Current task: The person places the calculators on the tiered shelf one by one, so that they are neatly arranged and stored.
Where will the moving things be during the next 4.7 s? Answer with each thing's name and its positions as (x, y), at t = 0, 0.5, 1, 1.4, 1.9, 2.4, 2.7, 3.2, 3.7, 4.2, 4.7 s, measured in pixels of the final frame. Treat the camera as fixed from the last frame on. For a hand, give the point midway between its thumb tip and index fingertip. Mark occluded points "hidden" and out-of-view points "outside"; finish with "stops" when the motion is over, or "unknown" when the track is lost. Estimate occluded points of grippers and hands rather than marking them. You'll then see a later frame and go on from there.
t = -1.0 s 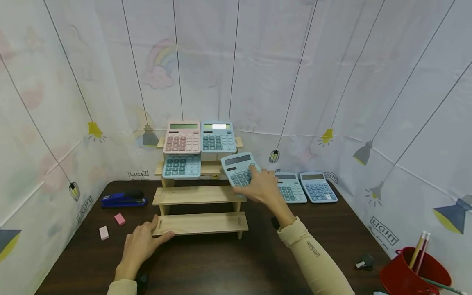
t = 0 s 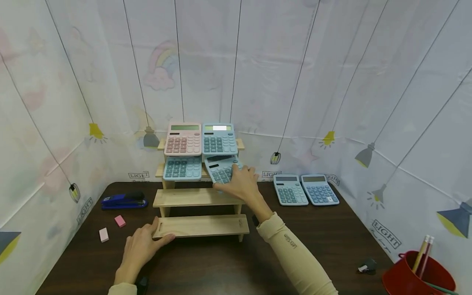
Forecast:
light teal calculator: (291, 190) (291, 190) (291, 190) (291, 190) (291, 190) (291, 190) (291, 190) (290, 189) (289, 189) (287, 195) (285, 201)
right hand: (233, 174) (230, 175) (226, 171) (223, 168) (226, 169) (270, 173) (291, 182) (297, 189) (293, 191) (293, 198) (291, 203)

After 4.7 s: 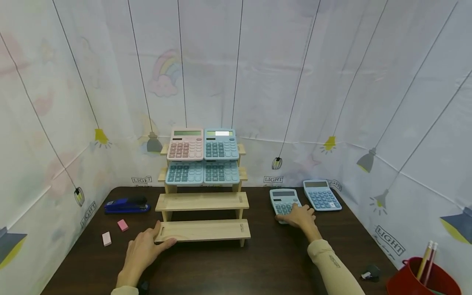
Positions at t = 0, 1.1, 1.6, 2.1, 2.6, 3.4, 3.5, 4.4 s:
light teal calculator: (286, 205) (277, 202) (260, 205) (242, 207) (231, 204) (221, 203) (219, 202) (194, 200)
right hand: (293, 208) (284, 205) (268, 210) (253, 214) (241, 210) (228, 206) (226, 207) (203, 205)

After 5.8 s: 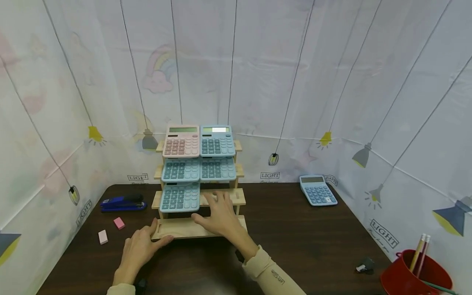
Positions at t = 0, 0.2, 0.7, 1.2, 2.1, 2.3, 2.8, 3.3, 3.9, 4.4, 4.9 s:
light blue calculator with blue keys: (318, 190) (318, 190) (318, 190) (316, 189) (316, 190) (316, 190) (314, 195) (312, 200) (300, 206) (284, 209) (270, 206)
right hand: (209, 201) (232, 193) (293, 180) (317, 188) (321, 194) (321, 195) (320, 200) (317, 207) (307, 212) (293, 214) (280, 212)

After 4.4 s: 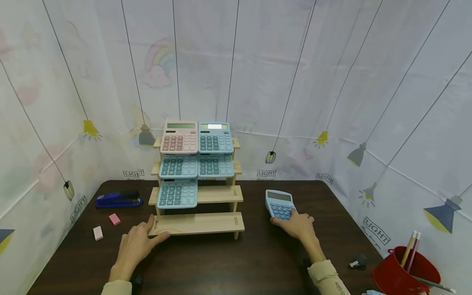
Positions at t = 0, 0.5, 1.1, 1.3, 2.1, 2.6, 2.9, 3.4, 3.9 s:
light blue calculator with blue keys: (281, 206) (268, 203) (248, 202) (243, 201) (228, 202) (222, 196) (220, 195) (219, 195) (217, 192)
right hand: (289, 212) (277, 210) (258, 210) (252, 209) (239, 210) (230, 204) (226, 200) (228, 203) (224, 199)

